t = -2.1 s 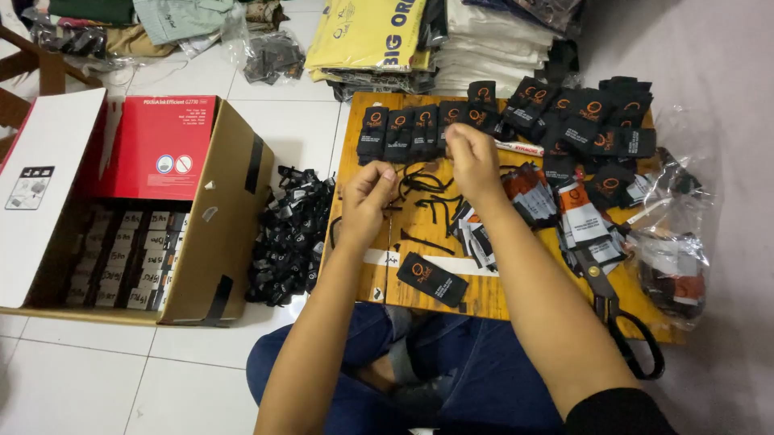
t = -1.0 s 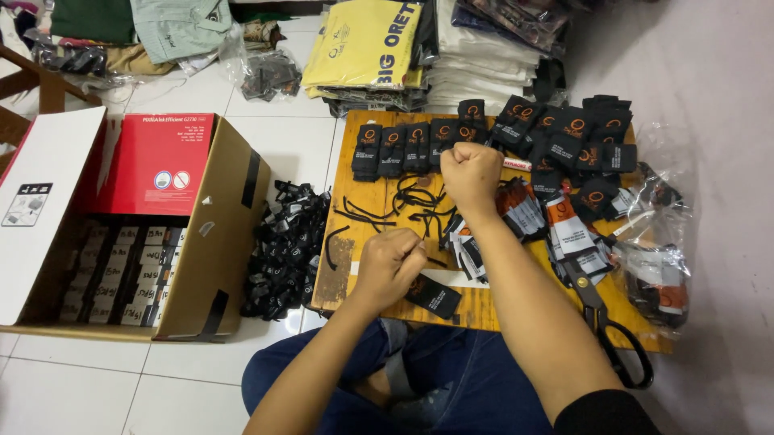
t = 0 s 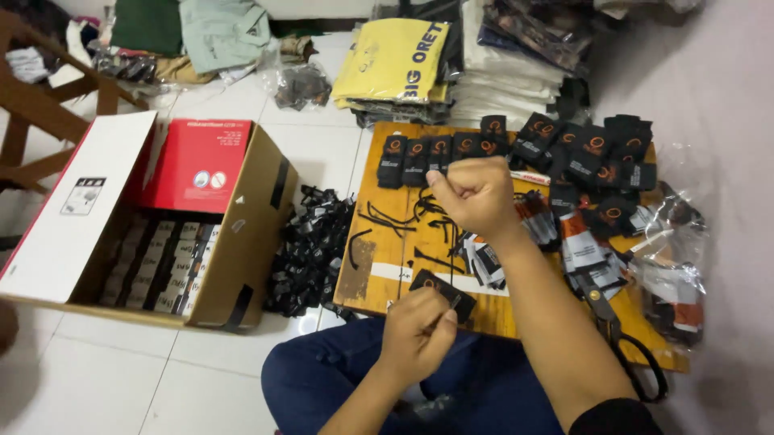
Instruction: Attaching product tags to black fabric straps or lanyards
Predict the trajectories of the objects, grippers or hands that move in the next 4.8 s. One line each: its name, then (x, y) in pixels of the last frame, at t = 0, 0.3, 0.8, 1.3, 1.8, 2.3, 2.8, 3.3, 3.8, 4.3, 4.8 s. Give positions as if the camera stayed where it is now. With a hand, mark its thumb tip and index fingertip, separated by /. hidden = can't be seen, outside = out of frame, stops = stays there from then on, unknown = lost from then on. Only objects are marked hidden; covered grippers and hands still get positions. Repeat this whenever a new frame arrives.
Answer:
large black scissors: (597, 302) (597, 302) (597, 302) (597, 302) (596, 305) (618, 349) (611, 362) (522, 410) (504, 408) (497, 406) (493, 405)
thin black string: (449, 260) (457, 309) (469, 387) (456, 383) (429, 388) (439, 398) (439, 397) (416, 387) (419, 391) (419, 386) (425, 382)
left hand: (452, 309)/(439, 332) (434, 347)/(432, 304) (472, 397)/(491, 401) (448, 388)/(462, 385) (428, 396)/(441, 408) (438, 401)/(428, 422) (436, 404)/(438, 412) (420, 392)/(422, 397) (426, 392)/(433, 388) (424, 384)/(426, 392) (429, 385)/(426, 395)
right hand: (431, 171)/(477, 201) (418, 264)/(471, 289) (475, 344)/(506, 364) (550, 343)/(551, 324) (595, 384)/(614, 329) (654, 425)/(652, 345) (612, 383)/(633, 426) outside/(526, 402) outside/(505, 397) outside/(502, 397) outside/(502, 399)

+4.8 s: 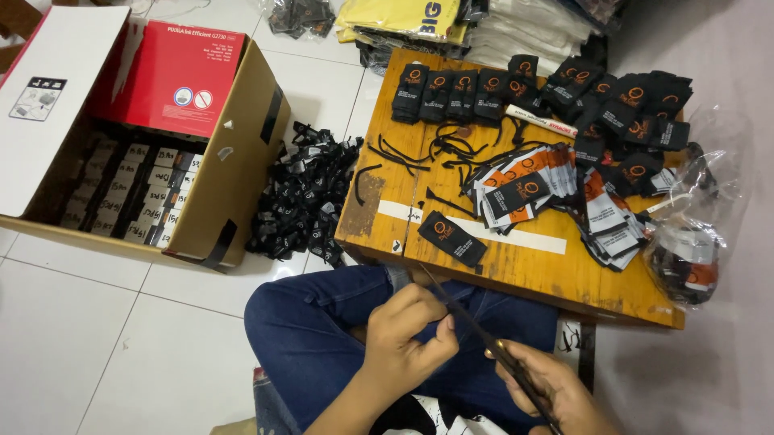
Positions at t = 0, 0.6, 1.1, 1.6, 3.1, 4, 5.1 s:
large black scissors: (496, 347) (493, 346) (491, 346) (490, 348) (491, 346) (509, 336) (621, 253)
thin black string: (445, 312) (449, 311) (445, 309) hidden hidden (434, 298) (420, 295)
left hand: (450, 316)/(446, 325) (456, 312)/(445, 325) (451, 310)/(443, 324) (436, 309)/(431, 327) (433, 300)/(433, 320) (432, 293)/(434, 315) (414, 285)/(417, 301)
right hand: (531, 428)/(503, 344) (533, 431)/(479, 348) (491, 418)/(480, 340) (539, 432)/(475, 354) (526, 416)/(477, 350) (544, 425)/(493, 339) (586, 300)/(631, 255)

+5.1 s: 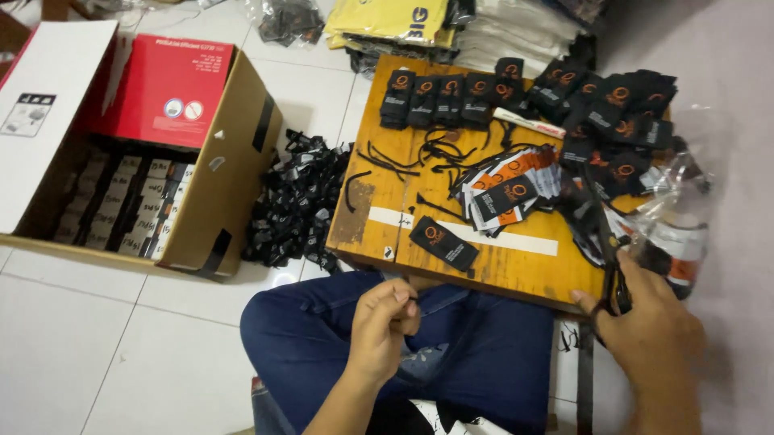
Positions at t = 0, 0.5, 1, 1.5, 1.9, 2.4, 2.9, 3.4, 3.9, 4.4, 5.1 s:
stack of black labels with orange logo: (443, 244) (443, 244) (443, 244) (443, 244) (443, 244) (438, 241) (454, 265) (532, 246) (418, 252) stops
thin black string: (412, 300) (422, 291) (457, 295) (465, 307) (458, 309) (377, 306) (386, 288) (433, 237) (429, 227) (427, 230) (435, 232)
left hand: (406, 290)/(410, 306) (415, 295)/(424, 305) (423, 305)/(429, 308) (420, 325)/(427, 333) (405, 333)/(416, 336) (369, 312)/(379, 309) (380, 290)/(389, 290) (414, 259)/(421, 253) (399, 284)/(404, 282) (405, 292)/(418, 281) (404, 283)/(414, 283)
right hand: (578, 300)/(622, 253) (554, 287)/(583, 259) (498, 294)/(493, 317) (516, 289)/(511, 287) (510, 278)/(509, 276) (435, 281)/(441, 246) (481, 274)/(463, 266) (557, 264)/(554, 258) (435, 268)/(422, 260) (420, 299)/(427, 262) (451, 221)/(439, 219)

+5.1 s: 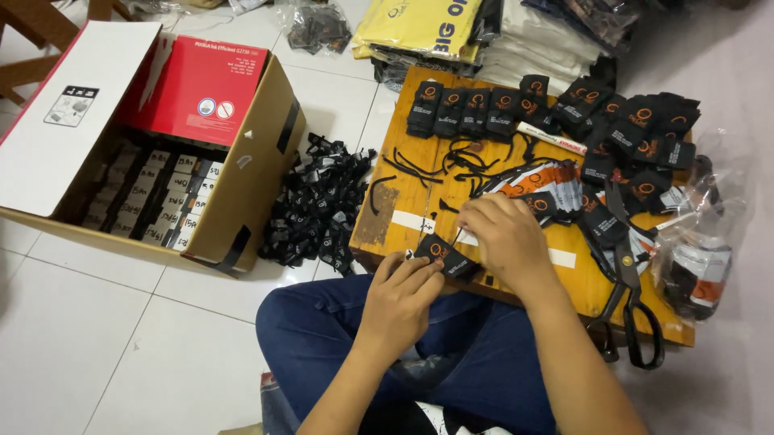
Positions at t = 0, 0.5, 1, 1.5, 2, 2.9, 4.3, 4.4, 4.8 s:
thin black string: (457, 234) (443, 254) (440, 257) (439, 259) (442, 262) (441, 257) stops
left hand: (429, 280)/(438, 282) (441, 274)/(441, 274) (444, 275)/(442, 273) (442, 264)/(435, 263) (441, 261)/(430, 242) (440, 263)/(437, 260) (437, 262)/(435, 263) stops
right hand: (474, 225)/(462, 222) (454, 257)/(445, 248) (444, 252)/(440, 228) (445, 260)/(444, 229) (445, 262)/(441, 221) (446, 256)/(443, 254) (445, 259)/(452, 256) (450, 251)/(452, 255) (452, 239)/(458, 247)

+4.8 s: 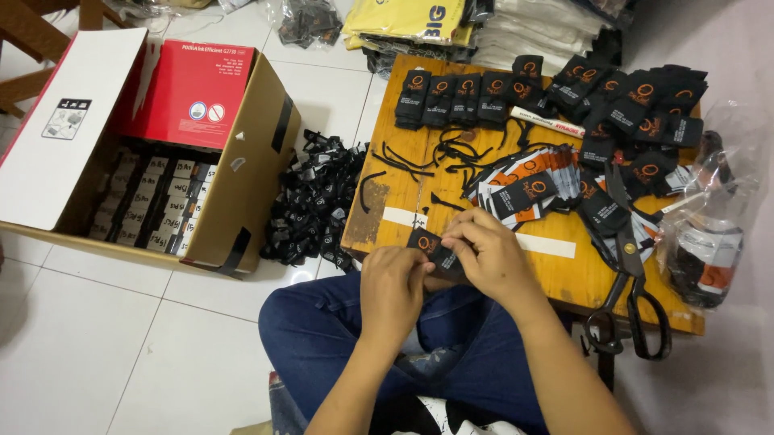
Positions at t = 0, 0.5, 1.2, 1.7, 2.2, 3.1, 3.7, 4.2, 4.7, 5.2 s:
stack of black labels with orange logo: (437, 251) (435, 249) (433, 249) (429, 249) (439, 255) (448, 268) (441, 260) (438, 244) stops
left hand: (430, 264)/(427, 265) (427, 265)/(423, 270) (427, 262)/(419, 265) (418, 253)/(424, 258) (437, 260)/(440, 256) (443, 271)/(446, 265) (439, 266)/(438, 261) (436, 264)/(434, 263) (436, 262)/(435, 257) (434, 260)/(439, 257)
right hand: (442, 237)/(448, 244) (446, 231)/(452, 237) (442, 250)/(436, 247) (445, 256)/(437, 260) (442, 260)/(448, 254) (441, 263)/(454, 255) (443, 263)/(445, 254) (443, 255)/(436, 253) (442, 250)/(446, 257) (442, 251)/(439, 254)

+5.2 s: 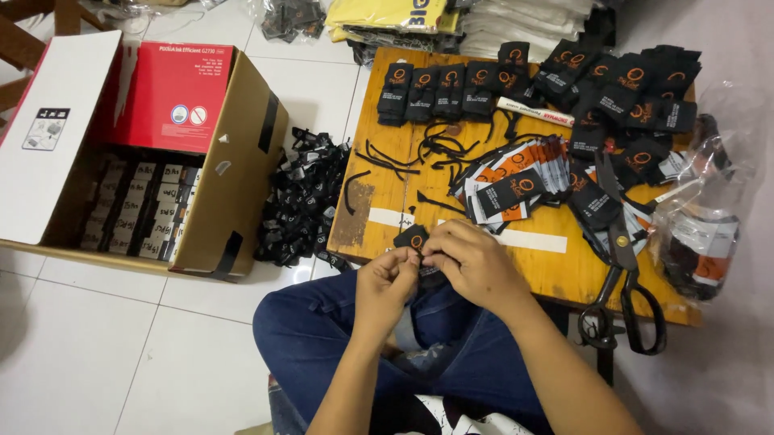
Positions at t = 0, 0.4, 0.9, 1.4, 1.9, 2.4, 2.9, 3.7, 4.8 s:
left hand: (420, 262)/(425, 258) (418, 266)/(419, 265) (412, 269)/(412, 271) (406, 269)/(405, 268) (420, 266)/(412, 252) (407, 256)/(404, 254) (399, 246)/(388, 227) (411, 259)/(390, 220) (414, 266)/(411, 230)
right hand: (426, 253)/(423, 256) (426, 255)/(425, 255) (431, 243)/(435, 245) (435, 243)/(427, 233) (430, 253)/(425, 243) (428, 251)/(428, 248) (421, 271)/(414, 227) (432, 254)/(424, 222) (441, 251)/(437, 244)

